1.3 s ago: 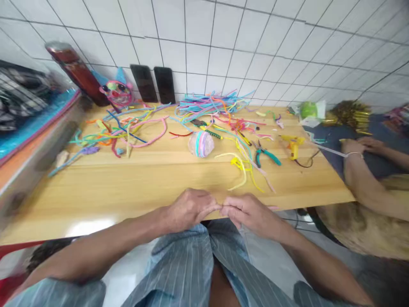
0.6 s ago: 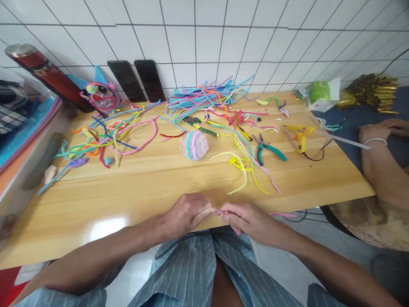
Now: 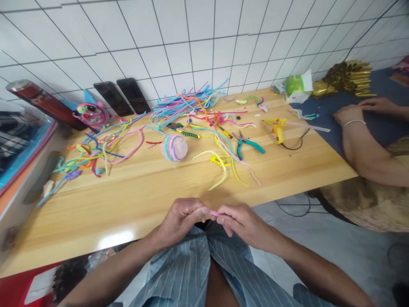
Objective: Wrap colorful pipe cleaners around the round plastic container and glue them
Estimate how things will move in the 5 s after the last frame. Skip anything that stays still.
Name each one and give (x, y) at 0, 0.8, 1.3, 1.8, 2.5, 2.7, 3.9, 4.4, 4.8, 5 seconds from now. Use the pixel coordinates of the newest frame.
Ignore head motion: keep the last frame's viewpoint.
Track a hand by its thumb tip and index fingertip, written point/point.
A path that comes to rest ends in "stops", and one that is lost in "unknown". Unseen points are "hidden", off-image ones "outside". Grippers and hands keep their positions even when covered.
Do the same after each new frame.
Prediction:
pink pipe cleaner: (216, 214) (232, 221) (207, 199) (202, 181) (215, 162) (221, 130) (209, 139) stops
round plastic container with colorful stripes: (174, 148) (174, 148) (174, 148) (174, 148) (174, 148) (175, 147) (179, 156) (175, 154) stops
left hand: (208, 207)/(207, 221) (212, 213)/(204, 233) (178, 185)/(174, 201) (177, 184)/(178, 198) (167, 168)/(172, 181) (174, 151)/(163, 134) (177, 172)/(166, 143) (175, 168)/(162, 141) (171, 169)/(162, 144) (175, 168)/(161, 140)
right hand: (216, 215)/(227, 232) (235, 226)/(237, 240) (230, 201)/(243, 218) (225, 174)/(235, 175) (197, 170)/(201, 175) (203, 138)/(205, 144) (185, 164)/(178, 142) (185, 163)/(182, 137) (183, 166)/(181, 141) (183, 167)/(179, 139)

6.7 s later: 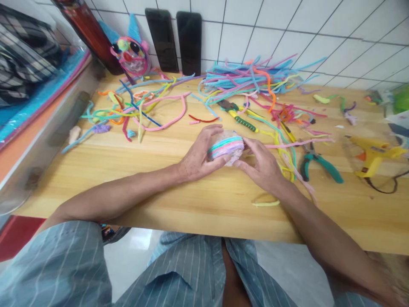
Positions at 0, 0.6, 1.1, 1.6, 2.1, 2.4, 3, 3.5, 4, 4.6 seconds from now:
round plastic container with colorful stripes: (226, 148) (223, 147) (230, 151) (303, 113) (243, 144) (232, 152) stops
pink toy head with blue ears: (131, 55) (131, 55) (131, 55) (131, 55) (131, 55) (131, 55) (131, 55) (133, 53) (110, 19) (136, 59)
left hand: (227, 161)/(224, 131) (222, 154)/(220, 132) (225, 162)/(229, 131) (151, 87)/(188, 103) (214, 147)/(214, 124) (236, 176)/(231, 132) (181, 83)/(177, 79) (156, 67)/(126, 41) (136, 41)/outside (150, 68)/(127, 45)
right hand: (232, 161)/(235, 136) (226, 160)/(230, 135) (229, 166)/(237, 135) (324, 118)/(298, 116) (242, 163)/(248, 129) (227, 167)/(236, 136) (231, 165)/(241, 133) (231, 167)/(239, 136) stops

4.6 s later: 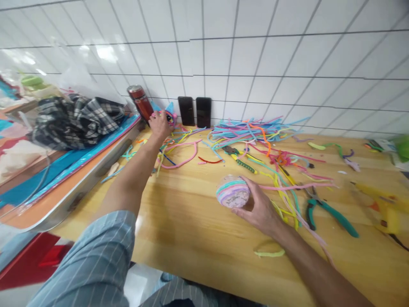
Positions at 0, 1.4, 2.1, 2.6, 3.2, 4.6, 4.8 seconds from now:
round plastic container with colorful stripes: (233, 192) (230, 192) (230, 181) (233, 190) (236, 195) (236, 191) (237, 192)
pink toy head with blue ears: (166, 119) (174, 126) stops
left hand: (175, 124)/(163, 112) (232, 206)/(229, 175) (235, 192)/(226, 164) (235, 205)/(232, 172) (237, 209)/(236, 176) stops
right hand: (232, 205)/(238, 176) (302, 181)/(292, 185) (318, 190)/(308, 182) (308, 183)/(303, 180) (318, 182)/(319, 185) (352, 183)/(346, 184) (350, 182)/(344, 183)

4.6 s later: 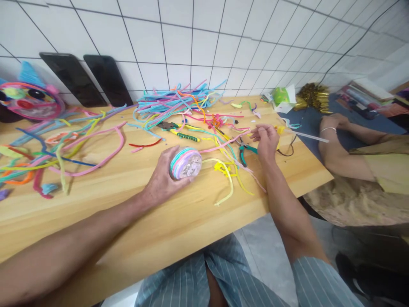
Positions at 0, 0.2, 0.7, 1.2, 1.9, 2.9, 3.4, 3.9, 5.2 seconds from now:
left hand: (191, 177)/(179, 147) (191, 177)/(179, 147) (192, 177)/(180, 147) (192, 177)/(180, 147) (190, 193)/(175, 144) (193, 176)/(180, 144) stops
right hand: (259, 125)/(257, 128) (258, 125)/(256, 128) (258, 159)/(256, 161) (263, 118)/(263, 123) (287, 121)/(279, 118) (193, 162)/(191, 146) (256, 115)/(253, 115) (227, 139)/(223, 136) (270, 139)/(277, 137)

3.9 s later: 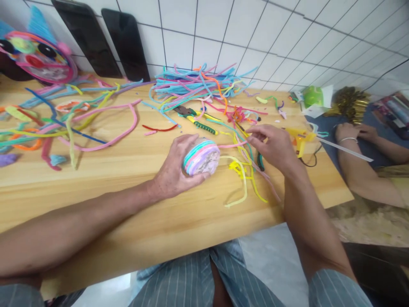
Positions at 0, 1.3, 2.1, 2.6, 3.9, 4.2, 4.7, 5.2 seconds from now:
round plastic container with colorful stripes: (201, 159) (199, 159) (200, 158) (200, 159) (196, 151) stops
yellow hot glue gun: (300, 139) (298, 139) (309, 113) (311, 115) (246, 167) (241, 170) (236, 171) (236, 172)
left hand: (206, 174)/(199, 137) (203, 171)/(198, 140) (205, 171)/(200, 141) (205, 173)/(200, 141) (206, 167)/(197, 134) (201, 164)/(198, 136) stops
right hand: (249, 137)/(245, 134) (292, 144)/(299, 143) (294, 119)/(296, 120) (298, 115)/(298, 114) (244, 165)/(235, 153) (239, 170)/(229, 157) (234, 171)/(224, 159) (236, 170)/(226, 162)

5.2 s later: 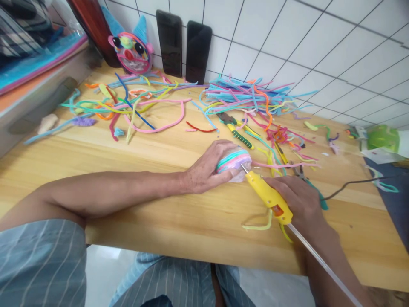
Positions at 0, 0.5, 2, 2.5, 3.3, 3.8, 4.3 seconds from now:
yellow hot glue gun: (268, 195) (270, 196) (272, 197) (272, 194) (273, 195) (272, 196) (278, 196)

